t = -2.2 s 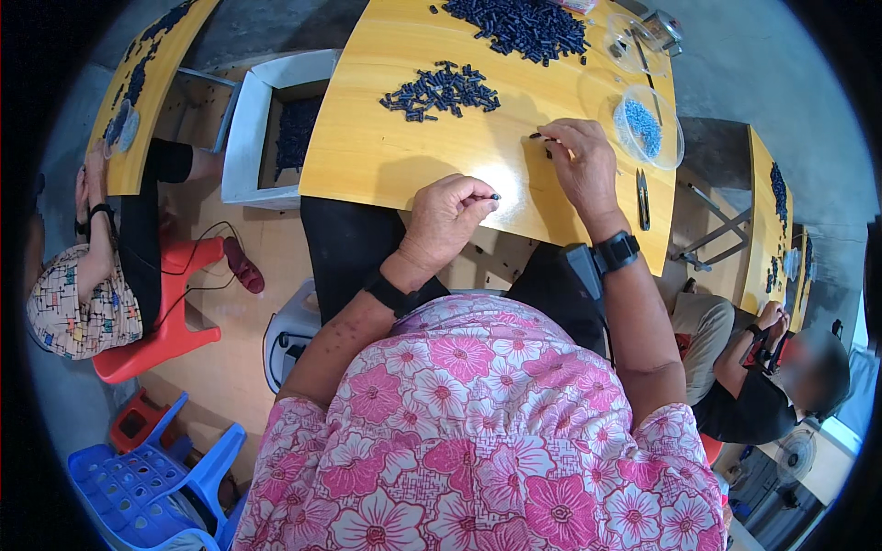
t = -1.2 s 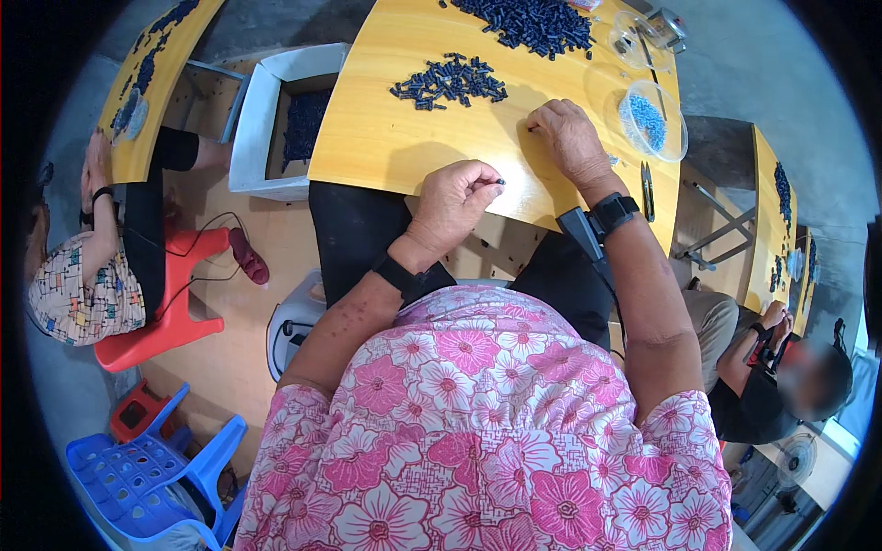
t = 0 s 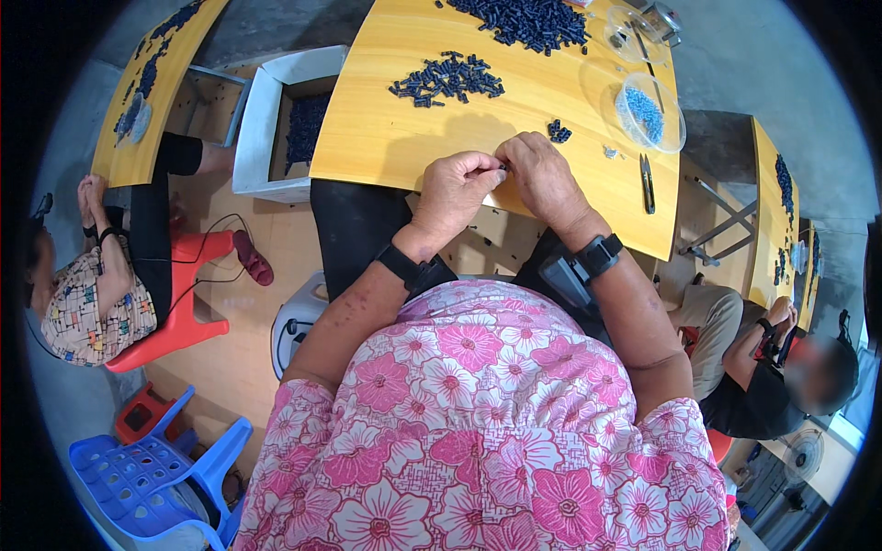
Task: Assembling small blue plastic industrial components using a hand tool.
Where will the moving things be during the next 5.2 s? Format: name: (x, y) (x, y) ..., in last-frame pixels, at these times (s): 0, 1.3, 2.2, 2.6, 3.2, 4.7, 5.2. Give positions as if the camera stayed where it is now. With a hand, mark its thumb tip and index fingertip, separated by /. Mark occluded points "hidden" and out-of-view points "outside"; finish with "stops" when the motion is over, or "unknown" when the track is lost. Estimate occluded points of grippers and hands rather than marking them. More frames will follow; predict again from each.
small dark plastic part with light blue tip: (502, 168) (522, 211) (517, 207) (522, 210) (523, 210) hidden hidden
left hand: (498, 174)/(499, 169) (516, 221)/(520, 212) (511, 217)/(516, 207) (516, 219)/(520, 210) (515, 222)/(518, 212) (515, 218)/(517, 215) (512, 213)/(515, 211)
right hand: (506, 171)/(506, 160) (525, 207)/(518, 196) (527, 204)/(515, 197) (538, 201)/(529, 197) (537, 202)/(527, 201) (535, 218)/(526, 199) (539, 222)/(522, 200)

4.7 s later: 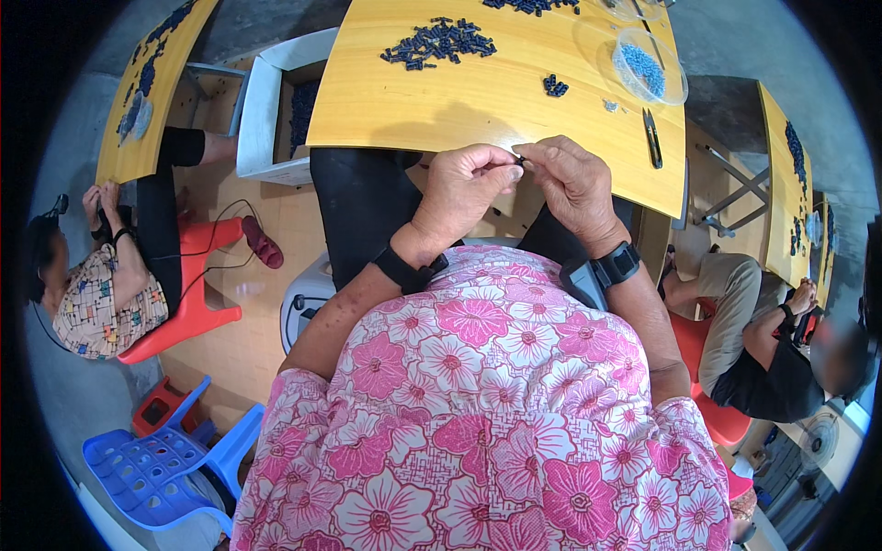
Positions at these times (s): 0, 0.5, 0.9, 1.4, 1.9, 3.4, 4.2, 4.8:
dark blue plastic sleeve: (520, 160) (519, 160) (519, 156) (515, 158) (509, 156) (510, 136) hidden hidden
left hand: (515, 173)/(518, 171) (512, 168)/(516, 167) (512, 170)/(515, 163) (509, 168)/(514, 168) (505, 163)/(512, 164) (502, 141)/(501, 133) (494, 148)/(492, 136) (498, 147)/(493, 132)
right hand: (537, 172)/(524, 152) (541, 177)/(521, 153) (523, 170)/(519, 143) (519, 181)/(517, 151) (509, 178)/(510, 147) (525, 153)/(515, 129) (468, 89)/(458, 75) (447, 109)/(447, 90)

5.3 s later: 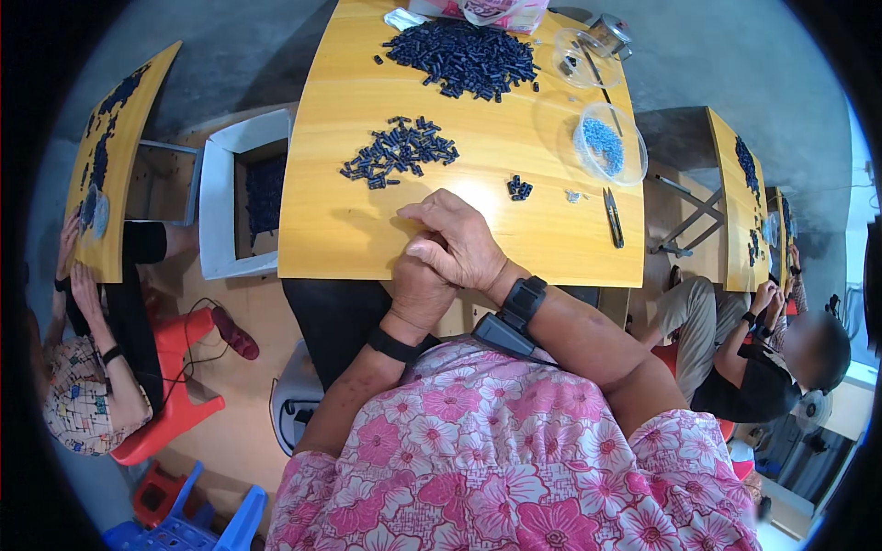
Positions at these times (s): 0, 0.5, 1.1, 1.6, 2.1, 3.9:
dark blue plastic sleeve: hidden hidden (477, 251) (476, 270) (509, 305) hidden
left hand: (464, 251)/(452, 229) (466, 255)/(456, 233) (468, 257)/(466, 251) (478, 282)/(478, 283) (502, 310)/(505, 313) (500, 310)/(503, 306)
right hand: (408, 253)/(409, 214) (407, 260)/(410, 217) (496, 187)/(467, 189) (488, 283)/(475, 262) (509, 320)/(504, 297) (631, 259)/(636, 247)

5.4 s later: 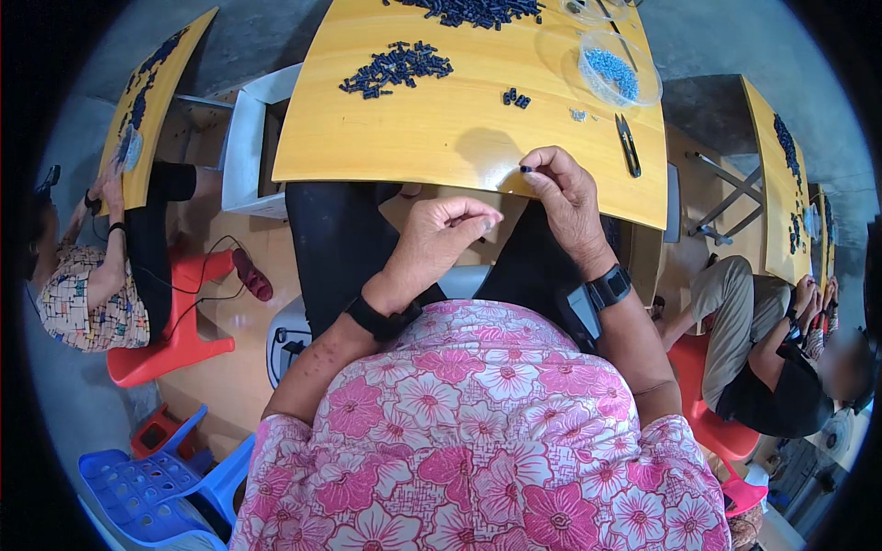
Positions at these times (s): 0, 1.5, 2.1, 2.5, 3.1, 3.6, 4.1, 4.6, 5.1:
dark blue plastic sleeve: (525, 169) (499, 205) (490, 204) (485, 202) (488, 207) (497, 217) (491, 215) (500, 220) (501, 223)
tiny metal pin: hidden hidden hidden hidden hidden hidden (533, 173) (495, 205) (498, 215)
left hand: (488, 223)/(495, 220) (491, 209)/(499, 201) (489, 210)/(495, 214) (481, 210)/(487, 209) (485, 214)/(490, 213) (492, 223)/(499, 222) (487, 221)/(493, 220) (493, 229)/(499, 229) (497, 231)/(497, 234)
right hand: (531, 179)/(528, 169) (506, 220)/(500, 195) (499, 223)/(497, 201) (596, 146)/(598, 139) (603, 127)/(605, 131) (597, 152)/(603, 154) (551, 182)/(540, 174) (514, 211)/(501, 203) (511, 217)/(498, 214)

